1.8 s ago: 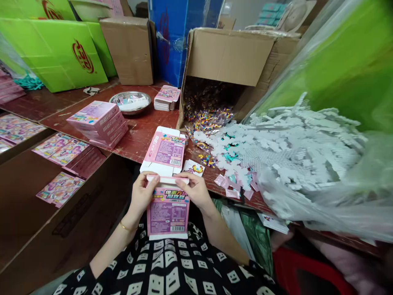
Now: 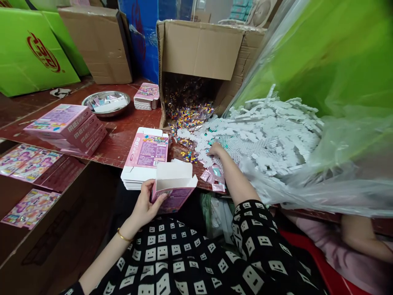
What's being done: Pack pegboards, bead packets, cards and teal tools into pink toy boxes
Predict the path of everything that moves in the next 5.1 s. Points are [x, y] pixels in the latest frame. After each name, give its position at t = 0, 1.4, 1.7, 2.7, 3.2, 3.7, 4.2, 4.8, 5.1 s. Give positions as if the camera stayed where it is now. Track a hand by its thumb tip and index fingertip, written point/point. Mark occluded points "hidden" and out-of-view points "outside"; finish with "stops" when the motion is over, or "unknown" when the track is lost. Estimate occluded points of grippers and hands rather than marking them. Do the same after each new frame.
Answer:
pink toy box: [174, 188] [171, 207] [160, 203] [145, 155] stops
large clear plastic bag: [338, 168] [338, 168] [338, 168] [334, 169] outside [372, 153] [344, 161] stops
left hand: [163, 195]/[155, 182] [159, 186]/[159, 175] [140, 171]/[141, 165] [184, 196]/[187, 187] [185, 201]/[187, 191] [182, 201]/[185, 192] [184, 202]/[187, 195] [180, 199]/[182, 192] [182, 201]/[184, 193]
right hand: [205, 146]/[207, 145] [187, 172]/[181, 172] [196, 177]/[190, 171] [251, 196]/[252, 194] [267, 180]/[274, 177] [264, 158]/[264, 158] [305, 200]/[308, 197] [298, 196]/[301, 196] [299, 194]/[307, 193]

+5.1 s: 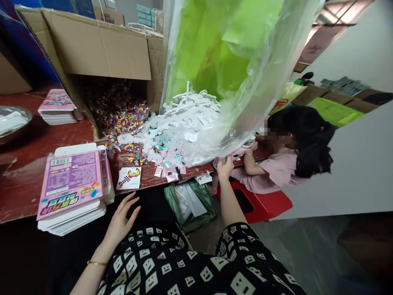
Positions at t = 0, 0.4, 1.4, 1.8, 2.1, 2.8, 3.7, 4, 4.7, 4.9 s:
pattern card with bead packet and pegboard: [129, 178] [129, 178] [129, 176] [133, 139] [131, 144] [122, 124] [146, 142] [137, 166] [136, 174] [137, 170]
teal T-shaped tool: hidden hidden hidden hidden hidden hidden hidden hidden [155, 112] [151, 97]
left hand: [139, 208]/[140, 198] [138, 208]/[140, 199] [138, 205]/[141, 195] [137, 206]/[141, 197] [137, 205]/[142, 195] [133, 204]/[137, 191] [135, 168]/[129, 158] [134, 162]/[132, 161] [132, 168]/[133, 167] [131, 166]/[129, 165]
right hand: [219, 157]/[223, 155] [227, 158]/[235, 158] [133, 168]/[132, 170] [133, 139]/[134, 139] [130, 140]/[134, 139] [120, 125]/[123, 122] [143, 137]/[144, 139] [150, 149]/[147, 148] [156, 105]/[157, 106] [160, 101]/[159, 101]

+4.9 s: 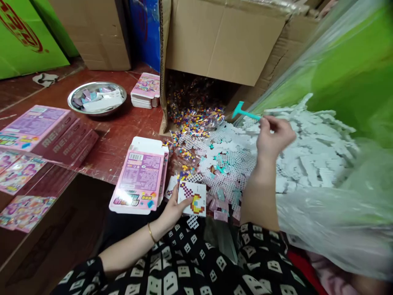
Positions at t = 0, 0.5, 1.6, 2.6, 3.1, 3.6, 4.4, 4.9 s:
pink toy box: [139, 175] [139, 175] [138, 185] [140, 154] [135, 176] [143, 160] [110, 141] [120, 148]
pattern card with bead packet and pegboard: [192, 198] [183, 195] [152, 150] [140, 153] [146, 178] [149, 172] hidden hidden
teal T-shaped tool: [246, 113] [168, 190] [150, 139] [129, 156] [119, 179] [131, 170] hidden hidden
left hand: [191, 196]/[184, 182] [181, 196]/[175, 178] [135, 171]/[125, 157] [128, 172]/[120, 150] [115, 193]/[114, 168] [132, 182]/[118, 164] [118, 153]/[120, 147] [130, 165]/[115, 144]
right hand: [257, 124]/[255, 122] [189, 208]/[189, 207] [147, 138]/[150, 132] [153, 172]/[166, 145] unknown

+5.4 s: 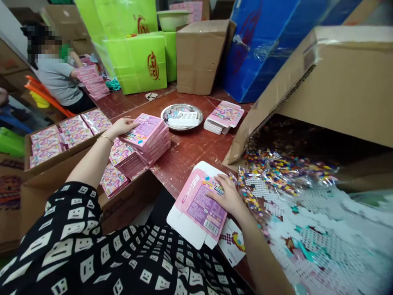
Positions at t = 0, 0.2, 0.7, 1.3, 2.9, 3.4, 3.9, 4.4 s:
pink toy box: [160, 139] [147, 129] stops
pink toy box: [200, 205] [200, 205] [213, 206] [247, 177] [228, 183] [220, 182] [216, 236] [187, 186]
right hand: [206, 191]/[211, 178] [204, 192]/[210, 176] [209, 181]/[217, 182] [222, 184]/[265, 169] [227, 196]/[231, 183] [223, 201]/[243, 178] [257, 245]/[225, 225] [306, 253]/[311, 259]

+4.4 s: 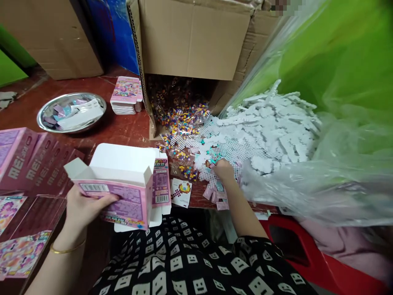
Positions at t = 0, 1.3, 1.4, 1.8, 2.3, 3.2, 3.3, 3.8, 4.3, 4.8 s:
pink toy box: [115, 188] [139, 192] stops
pattern card with bead packet and pegboard: [181, 192] [182, 188] [181, 187] [182, 185] [185, 142] [167, 154] [181, 150] [184, 155] [193, 133] [163, 160]
teal T-shaped tool: hidden hidden hidden hidden hidden [213, 157] [211, 160] [210, 166] [229, 153] [174, 157]
left hand: [117, 190]/[102, 192] [136, 170]/[127, 155] [143, 165]/[137, 151] [181, 141]/[178, 137] [186, 131]/[185, 129] [173, 153]/[172, 151] [180, 153]/[177, 150] [185, 164]/[188, 152] [193, 143]/[191, 134] [173, 169]/[170, 157]
right hand: [215, 165]/[218, 166] [183, 190]/[187, 180] [182, 193]/[185, 184] [190, 180]/[186, 182] [189, 140]/[194, 141] [218, 159]/[217, 155] [218, 158]/[215, 157] [215, 170]/[208, 166] [228, 150]/[234, 141] [172, 151]/[173, 145]

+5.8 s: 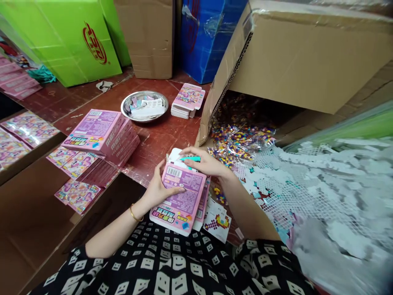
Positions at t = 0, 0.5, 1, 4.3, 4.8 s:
pink toy box: [178, 195] [193, 165] [179, 170] hidden hidden
left hand: [184, 188]/[169, 162] [183, 173]/[169, 152] [185, 171]/[171, 162] unknown
right hand: [183, 162]/[179, 156] [208, 174]/[215, 158] [189, 177]/[199, 169] unknown

